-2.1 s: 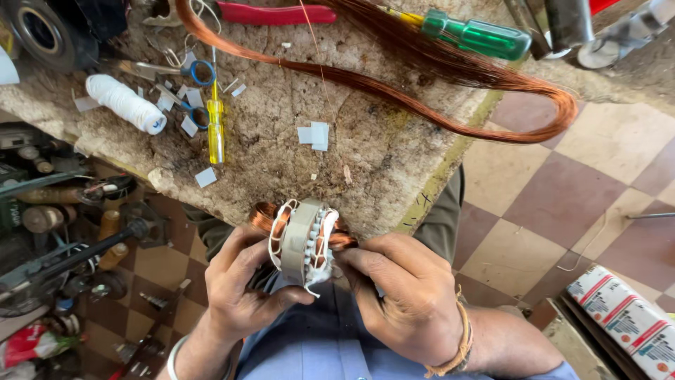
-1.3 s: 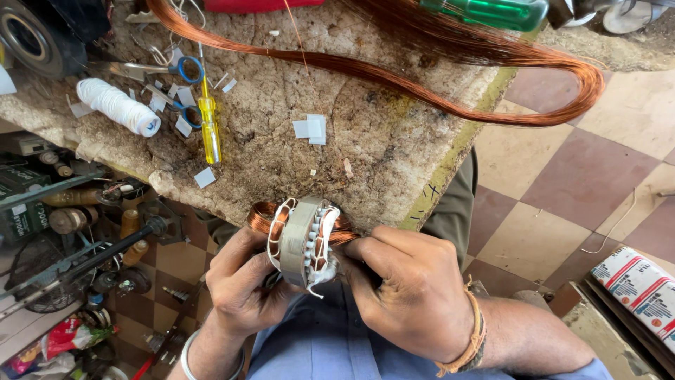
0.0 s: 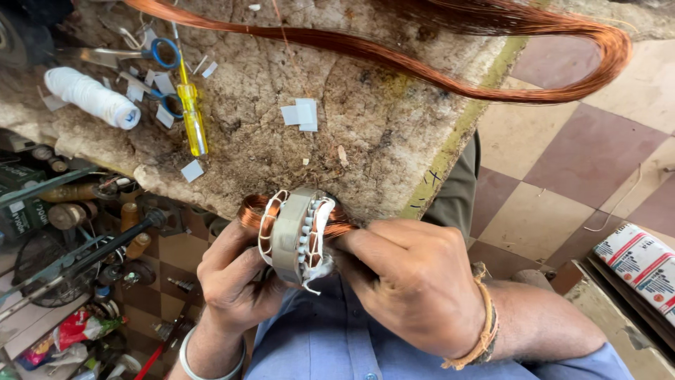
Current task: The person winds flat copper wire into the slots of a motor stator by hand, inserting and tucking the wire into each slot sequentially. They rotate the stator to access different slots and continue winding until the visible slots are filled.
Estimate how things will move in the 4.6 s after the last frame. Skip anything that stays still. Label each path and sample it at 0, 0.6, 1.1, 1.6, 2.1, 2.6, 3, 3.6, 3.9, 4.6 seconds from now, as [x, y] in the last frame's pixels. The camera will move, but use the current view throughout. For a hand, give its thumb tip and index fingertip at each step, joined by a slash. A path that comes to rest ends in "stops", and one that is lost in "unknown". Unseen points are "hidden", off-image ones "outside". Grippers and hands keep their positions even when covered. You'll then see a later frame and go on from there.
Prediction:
motor stator with copper windings: [296, 235] [299, 237] [304, 229] [274, 249] [306, 234] [298, 234] [308, 230] [300, 236] [301, 230] [293, 239]
left hand: [312, 269]/[289, 233] [312, 266]/[292, 236] [314, 273]/[289, 236] [259, 285]/[261, 246] [278, 237]/[298, 218] [255, 240]/[280, 222] [271, 237]/[292, 214] [276, 248]/[291, 223] [271, 241]/[293, 215] [258, 228]/[258, 204]
right hand: [342, 264]/[353, 254] [379, 278]/[346, 252] [422, 257]/[405, 246] [489, 284]/[499, 276] [461, 274]/[465, 261] [390, 215]/[350, 189] [376, 215]/[353, 198] [400, 244]/[351, 233] [367, 231]/[309, 182] [330, 239]/[345, 213]

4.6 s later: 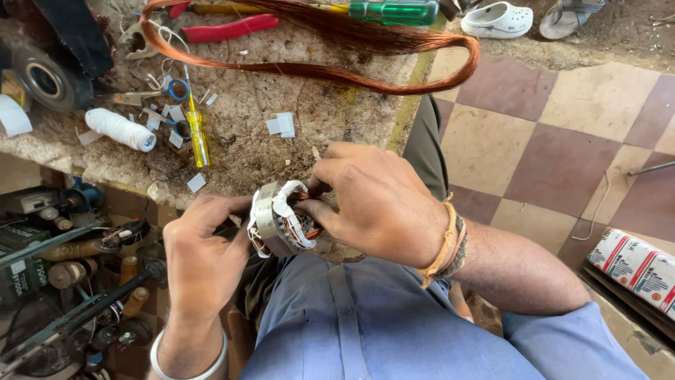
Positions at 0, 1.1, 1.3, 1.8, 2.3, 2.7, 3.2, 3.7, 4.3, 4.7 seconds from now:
left hand: [251, 220]/[250, 197] [262, 219]/[261, 211] [275, 229]/[268, 214] [275, 235]/[270, 216] [270, 215]/[263, 204] [267, 217]/[263, 207] [261, 219]/[256, 202] [259, 219]/[256, 207] [264, 207]/[254, 202] [257, 218]/[253, 203]
right hand: [307, 210]/[318, 190] [318, 213]/[322, 197] [323, 218]/[324, 199] [319, 217]/[299, 204] [314, 215]/[308, 210] [321, 219]/[314, 206] [324, 221]/[314, 205] [323, 225]/[321, 208] [322, 214]/[319, 203] [323, 217]/[322, 207]

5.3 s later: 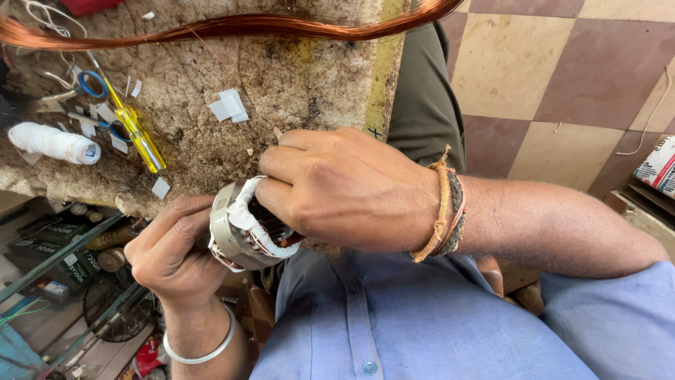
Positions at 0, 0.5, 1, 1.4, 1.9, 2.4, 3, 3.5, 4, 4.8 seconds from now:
right hand: [294, 207]/[291, 196] [297, 207]/[295, 195] [294, 215]/[291, 200] [295, 209]/[291, 194] [300, 211]/[296, 197] [292, 212]/[288, 195] [295, 206]/[289, 194] [295, 209]/[292, 194] [278, 200]/[286, 180] [285, 207]/[294, 181]

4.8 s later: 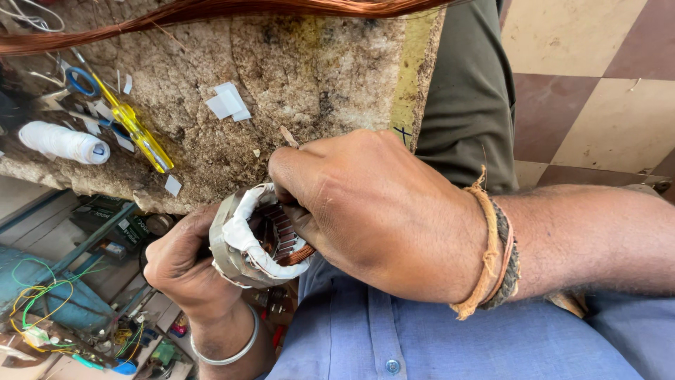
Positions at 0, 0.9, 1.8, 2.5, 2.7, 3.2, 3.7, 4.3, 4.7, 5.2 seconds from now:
motor stator with copper windings: [258, 235] [262, 236] [271, 230] [266, 230] [265, 231] [265, 231] [271, 225] [253, 224] stops
small white insulation paper piece: [173, 186] [173, 186] [173, 186] [173, 186] [173, 186] [173, 186] [173, 186] [173, 186] [166, 178] [198, 257]
left hand: [249, 213]/[229, 200] [254, 222]/[235, 210] [256, 212]/[246, 209] [276, 209]/[259, 182] [278, 215]/[259, 176] [282, 215]/[267, 179] [270, 212]/[268, 176] [158, 213]/[147, 198] [159, 203]/[132, 198] [164, 295]/[175, 280]
right hand: [298, 223]/[305, 195] [307, 232]/[305, 205] [299, 219]/[289, 200] [322, 226]/[311, 211] [311, 221]/[305, 203] [315, 222]/[302, 209] [286, 217]/[284, 194] outside outside outside

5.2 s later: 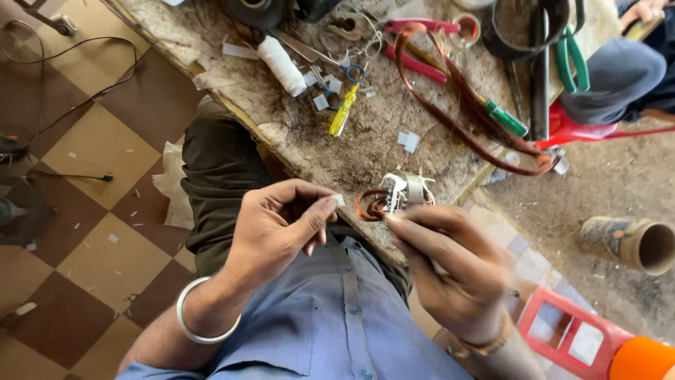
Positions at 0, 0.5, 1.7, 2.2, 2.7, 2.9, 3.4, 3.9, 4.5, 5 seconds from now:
motor stator with copper windings: [405, 197] [405, 197] [405, 197] [405, 197] [412, 206] [409, 207] [407, 209] [405, 209] [402, 212] [398, 212]
small white insulation paper piece: [337, 201] [345, 224] [429, 285] [457, 211] hidden hidden hidden hidden hidden hidden
left hand: [327, 204]/[335, 200] [339, 229]/[348, 235] [435, 287]/[444, 277] [443, 250]/[438, 219] [434, 236]/[426, 192] [429, 234]/[425, 192] [425, 235]/[423, 196] [425, 236]/[419, 197] [421, 242]/[413, 200] [416, 243]/[409, 201]
right hand: [403, 244]/[401, 227] [346, 250]/[346, 218] [439, 294]/[456, 279] [473, 218]/[482, 209] [439, 212]/[437, 195] [437, 213]/[435, 197] [441, 221]/[434, 201] [436, 220]/[436, 206] [436, 217]/[438, 213] [432, 208]/[433, 206]

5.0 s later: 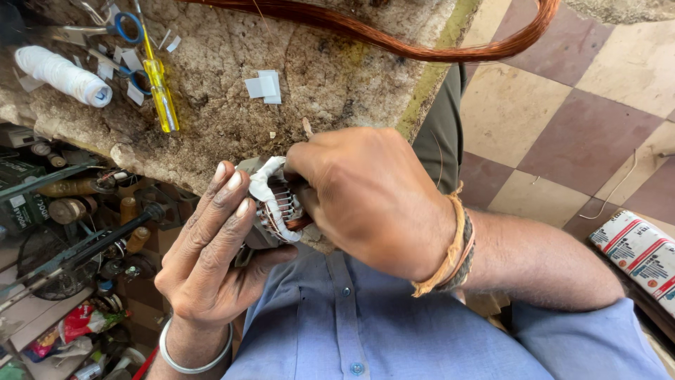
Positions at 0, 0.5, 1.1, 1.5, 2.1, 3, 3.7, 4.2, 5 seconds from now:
motor stator with copper windings: [269, 203] [269, 203] [275, 199] [276, 202] [296, 183] [270, 194] [272, 191] [269, 191] [264, 202]
left hand: [298, 246]/[250, 198] [297, 250]/[250, 199] [296, 247]/[251, 193] [293, 250]/[245, 199] [173, 187]/[173, 168] [208, 181]/[211, 167] [258, 244]/[236, 219] [256, 232]/[262, 195] [233, 249]/[207, 218]
right hand: [306, 186]/[306, 182] [296, 180]/[304, 166] [348, 195]/[295, 182] [337, 223]/[296, 215] [327, 177]/[302, 158] [331, 200]/[301, 170] [303, 235]/[285, 223] [292, 243]/[283, 202] [307, 231]/[284, 184]

